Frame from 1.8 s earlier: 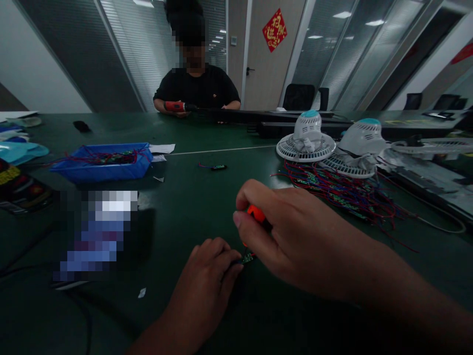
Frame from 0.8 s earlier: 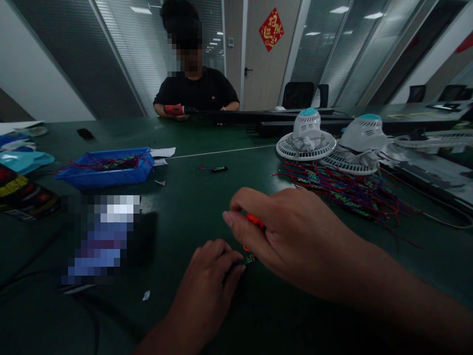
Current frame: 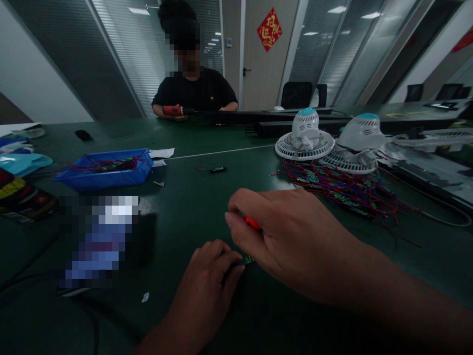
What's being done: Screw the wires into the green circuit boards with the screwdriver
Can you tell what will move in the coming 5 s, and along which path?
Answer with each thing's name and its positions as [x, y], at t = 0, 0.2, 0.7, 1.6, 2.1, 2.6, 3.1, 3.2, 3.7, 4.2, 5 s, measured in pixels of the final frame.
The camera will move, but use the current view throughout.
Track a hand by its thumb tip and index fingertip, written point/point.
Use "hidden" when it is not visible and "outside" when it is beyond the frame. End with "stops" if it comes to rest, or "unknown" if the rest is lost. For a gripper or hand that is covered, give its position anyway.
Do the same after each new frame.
right hand: [229, 218]/[239, 224] [233, 221]/[237, 226] [228, 223]/[243, 235] [234, 219]/[234, 211] [221, 229]/[243, 230] [234, 225]/[235, 224] [222, 226]/[235, 229] [228, 224]/[230, 219] [217, 230]/[246, 234] [237, 223]/[234, 217] [230, 222]/[237, 226]

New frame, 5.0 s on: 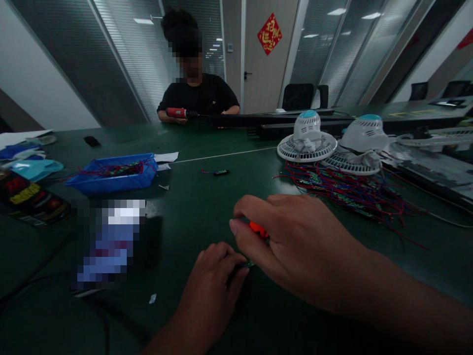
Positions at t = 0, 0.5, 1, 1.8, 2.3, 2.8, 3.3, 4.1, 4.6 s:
right hand: [234, 225]/[241, 229] [241, 231]/[247, 235] [240, 222]/[241, 217] [237, 223]/[243, 224] [239, 233]/[245, 230] [242, 224]/[242, 219] [228, 232]/[250, 237] [232, 228]/[246, 222] [252, 228]/[245, 218]

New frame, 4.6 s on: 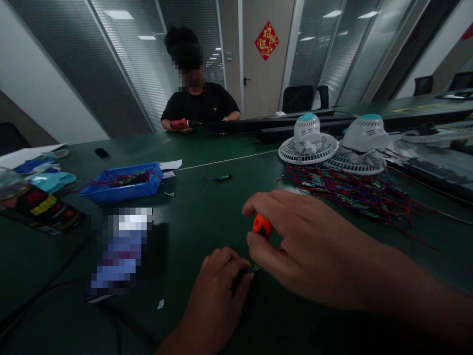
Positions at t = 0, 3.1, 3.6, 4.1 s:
small green circuit board with wires: [254, 268] [220, 181] stops
small green circuit board with wires: hidden hidden [297, 176] [246, 237]
right hand: [252, 233]/[246, 223] [305, 182]/[303, 176] [301, 181]/[299, 175] [258, 244]/[252, 238]

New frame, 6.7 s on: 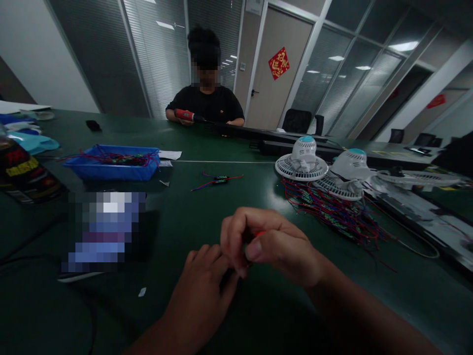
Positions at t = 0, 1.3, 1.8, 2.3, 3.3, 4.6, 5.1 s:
orange and black screwdriver: [255, 239] [254, 241] [258, 231] [256, 226] [260, 230] [258, 225] [260, 230]
right hand: [244, 253]/[237, 251] [237, 212]/[243, 229] [232, 217]/[247, 231] [246, 224]/[247, 223] [231, 225]/[257, 237] [245, 222]/[247, 217] [236, 220]/[255, 236]

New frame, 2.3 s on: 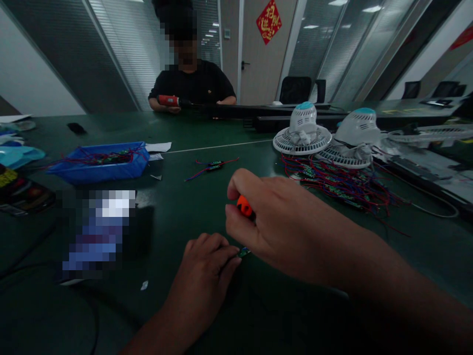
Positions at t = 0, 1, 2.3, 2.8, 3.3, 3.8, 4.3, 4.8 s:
right hand: [231, 209]/[234, 207] [206, 213]/[245, 222] [231, 207]/[235, 201] [215, 206]/[244, 220] [230, 211]/[235, 206] [227, 207]/[234, 204] [213, 208]/[243, 218] [229, 207]/[236, 205]

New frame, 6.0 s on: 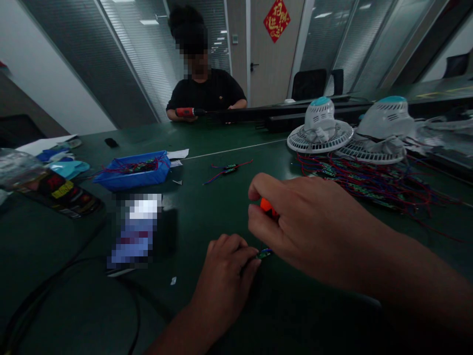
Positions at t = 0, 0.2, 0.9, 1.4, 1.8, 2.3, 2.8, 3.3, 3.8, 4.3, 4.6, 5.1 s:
orange and black screwdriver: [268, 208] [268, 211] [270, 212] [269, 214] [269, 217] [269, 213] [270, 211] [268, 213] [270, 207] [272, 217] [272, 212] [271, 216]
right hand: [254, 207]/[258, 209] [236, 208]/[264, 216] [255, 212]/[253, 204] [239, 214]/[266, 218] [255, 205]/[254, 205] [256, 211]/[262, 211] [254, 210]/[258, 207] [249, 214]/[261, 215] [256, 208]/[254, 197] [253, 204]/[269, 218] [258, 208]/[257, 202] [253, 219]/[261, 210]

